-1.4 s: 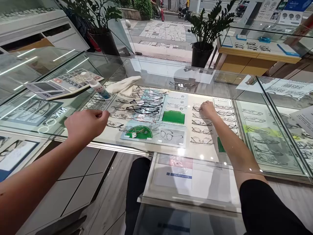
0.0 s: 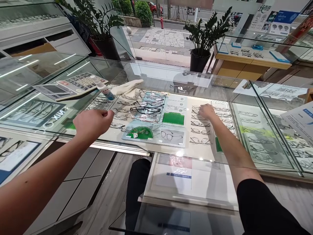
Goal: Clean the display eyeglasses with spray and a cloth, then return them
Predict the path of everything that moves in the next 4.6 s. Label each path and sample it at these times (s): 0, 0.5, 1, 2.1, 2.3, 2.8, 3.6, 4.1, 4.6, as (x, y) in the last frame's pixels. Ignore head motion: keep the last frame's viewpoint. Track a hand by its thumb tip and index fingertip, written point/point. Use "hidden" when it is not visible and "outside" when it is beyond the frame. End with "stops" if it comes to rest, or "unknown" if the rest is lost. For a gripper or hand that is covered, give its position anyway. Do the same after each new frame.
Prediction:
thin dark-rimmed eyeglasses: (149, 102) (149, 102) (149, 102) (170, 96) (156, 140) (174, 196) (198, 111) (198, 103) (198, 104)
left hand: (109, 113)/(104, 123) (111, 113)/(108, 124) (112, 112)/(110, 122) (112, 112)/(112, 121) (114, 112)/(112, 121) (113, 112)/(110, 122) (109, 113)/(106, 123) stops
right hand: (200, 111)/(199, 110) (182, 125)/(181, 127) (155, 201)/(161, 203) (178, 103)/(174, 96) (169, 150)/(157, 137) (181, 209)/(178, 186) (196, 116)/(197, 109) (197, 105)/(198, 104) (197, 104)/(198, 105)

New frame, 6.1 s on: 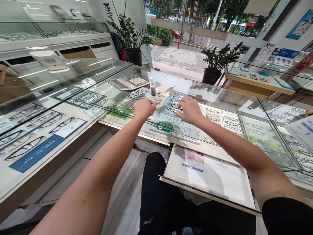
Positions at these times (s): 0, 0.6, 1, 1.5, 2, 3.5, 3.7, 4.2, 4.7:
patterned-frame eyeglasses with tag: (175, 111) (176, 113) (185, 162) (188, 131) stops
right hand: (176, 111)/(178, 110) (180, 117)/(180, 119) (192, 166)/(192, 167) (193, 132)/(191, 134) (191, 131)/(189, 133) (190, 118)/(190, 122) (188, 122)/(188, 124) (173, 150)/(178, 153) (180, 102)/(180, 102)

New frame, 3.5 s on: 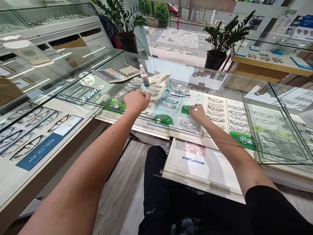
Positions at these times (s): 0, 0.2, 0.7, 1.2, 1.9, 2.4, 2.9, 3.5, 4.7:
black-frame eyeglasses: (178, 93) (178, 93) (178, 93) (176, 93) (172, 100) (184, 166) (202, 119) (194, 100) (192, 101)
right hand: (190, 110)/(190, 114) (187, 114)/(188, 116) (169, 147)/(175, 151) (177, 93)/(178, 92) (179, 99)/(179, 101) (193, 165)/(194, 166) (206, 120)/(203, 122) (196, 101)/(194, 102) (194, 99)/(193, 101)

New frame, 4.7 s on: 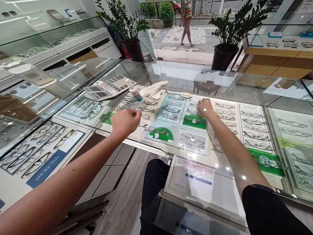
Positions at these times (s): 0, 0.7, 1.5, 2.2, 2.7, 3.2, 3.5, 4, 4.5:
slim wire-frame eyeglasses: (182, 96) (182, 96) (182, 96) (179, 95) (143, 195) (206, 149) (206, 115) (197, 101) (196, 103)
left hand: (136, 113)/(132, 121) (137, 113)/(134, 121) (140, 111)/(137, 121) (140, 110)/(140, 118) (141, 110)/(140, 118) (139, 111)/(138, 120) (138, 111)/(136, 121) (136, 113)/(132, 121) (136, 113)/(130, 120)
right hand: (200, 106)/(199, 108) (195, 106)/(195, 106) (173, 197)/(175, 203) (176, 100)/(178, 100) (157, 223)/(144, 186) (198, 165)/(201, 144) (200, 121)/(205, 111) (194, 100)/(197, 99) (192, 100)/(195, 103)

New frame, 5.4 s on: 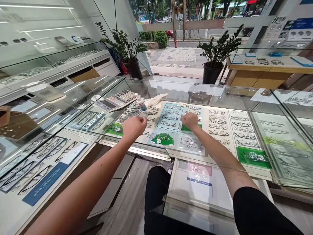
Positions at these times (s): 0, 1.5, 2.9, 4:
right hand: (181, 116)/(183, 121) (189, 108)/(191, 110) stops

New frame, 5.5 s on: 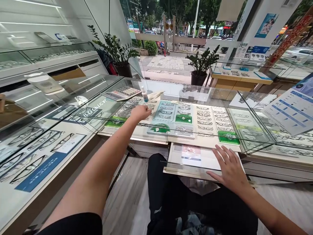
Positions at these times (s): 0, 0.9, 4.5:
left hand: (151, 111)/(147, 114) (149, 112)/(140, 106) unknown
right hand: (206, 169)/(208, 148) (202, 137)/(206, 119) (158, 149)/(159, 151)

